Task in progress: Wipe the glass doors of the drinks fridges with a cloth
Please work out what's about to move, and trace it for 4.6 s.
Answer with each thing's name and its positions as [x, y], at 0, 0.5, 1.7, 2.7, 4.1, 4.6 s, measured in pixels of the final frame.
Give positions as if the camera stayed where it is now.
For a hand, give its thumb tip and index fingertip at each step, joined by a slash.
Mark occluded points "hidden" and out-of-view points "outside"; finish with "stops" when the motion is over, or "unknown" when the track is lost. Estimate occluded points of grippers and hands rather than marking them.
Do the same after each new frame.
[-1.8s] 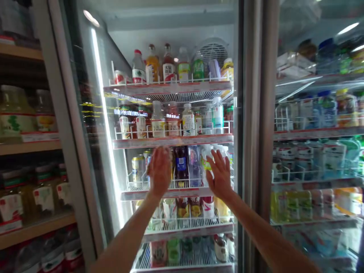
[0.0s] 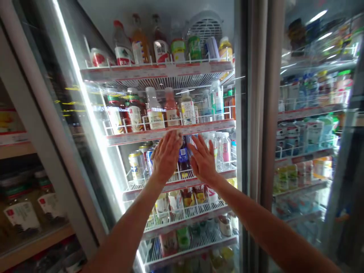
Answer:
crumpled beige cloth: [173, 142] [158, 139] [226, 134] [189, 140] [179, 139] [209, 113]
left hand: [166, 147]/[169, 133] [164, 150]/[153, 134] unknown
right hand: [193, 157]/[188, 141] [165, 156]/[158, 138] [223, 141]/[222, 126] [199, 146]/[195, 131] [188, 144]/[181, 131] [207, 123]/[203, 109]

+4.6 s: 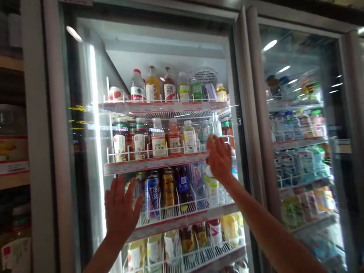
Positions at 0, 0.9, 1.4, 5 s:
crumpled beige cloth: [213, 145] [198, 116] [177, 101] [198, 189]
left hand: [139, 196]/[135, 180] [133, 157]/[123, 140] [126, 165]/[119, 147] [143, 200]/[136, 183]
right hand: [211, 153]/[208, 140] [195, 124]/[191, 110] [168, 113]/[164, 98] [207, 201]/[197, 198]

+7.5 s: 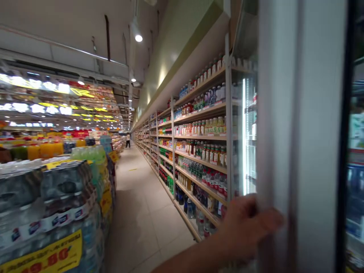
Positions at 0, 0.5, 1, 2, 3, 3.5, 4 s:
crumpled beige cloth: hidden [171, 139] [194, 127] [207, 130] [191, 135] stops
framed glass fridge door: [270, 174] [196, 167] [201, 150] [203, 162] [201, 165] [201, 167] [203, 164]
left hand: [280, 218]/[281, 217] [150, 166]/[155, 171] [186, 147]/[187, 134] [213, 136]/[211, 131] [194, 142]/[194, 134] [189, 142]/[190, 133] [188, 139]/[189, 130]

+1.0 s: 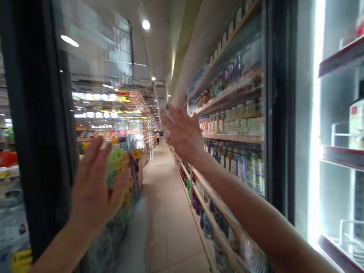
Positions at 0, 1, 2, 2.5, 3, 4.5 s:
crumpled beige cloth: [171, 121] [198, 125] [150, 141] [154, 145] [160, 143] [155, 155]
framed glass fridge door: [171, 182] [172, 217] [181, 211] [182, 215] [188, 208] [193, 198]
left hand: [139, 168]/[127, 140] [214, 142]/[211, 129] [161, 157]/[158, 138] [154, 154]/[153, 135] [155, 148]/[155, 128] [152, 168]/[156, 153]
right hand: [176, 129]/[166, 113] [225, 137]/[223, 108] [190, 147]/[190, 128] stops

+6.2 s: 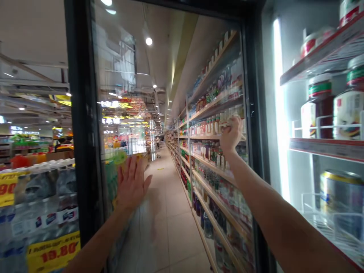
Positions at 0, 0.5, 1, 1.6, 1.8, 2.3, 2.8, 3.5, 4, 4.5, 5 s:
crumpled beige cloth: [232, 126] [225, 117] [191, 131] [224, 113] [189, 136] [205, 135] [230, 133] [233, 138] [221, 143] [216, 148] [240, 140]
right hand: [222, 130]/[222, 117] [222, 126]/[226, 112] [199, 134]/[193, 121] [216, 123]/[218, 112] [200, 139]/[196, 128] [209, 142]/[204, 131] [220, 147]/[223, 133] [224, 149]/[224, 137] [218, 151]/[219, 138] [217, 154]/[214, 141] [227, 149]/[233, 135]

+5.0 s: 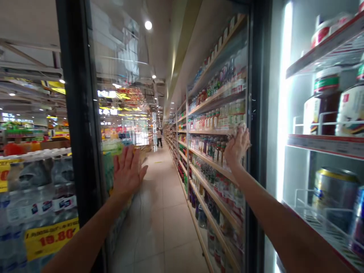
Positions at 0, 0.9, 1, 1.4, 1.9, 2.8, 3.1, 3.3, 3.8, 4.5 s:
crumpled beige cloth: [239, 134] [201, 124] [182, 142] [203, 150] [211, 134] [204, 133] [205, 126] [168, 145] [133, 137] [108, 122]
right hand: [226, 143]/[232, 129] [200, 135]/[199, 120] [191, 143]/[184, 132] [209, 154]/[205, 141] [209, 144]/[212, 129] [204, 146]/[204, 131] [199, 139]/[202, 124] [174, 152]/[172, 136] [195, 144]/[194, 129] [195, 144]/[194, 131]

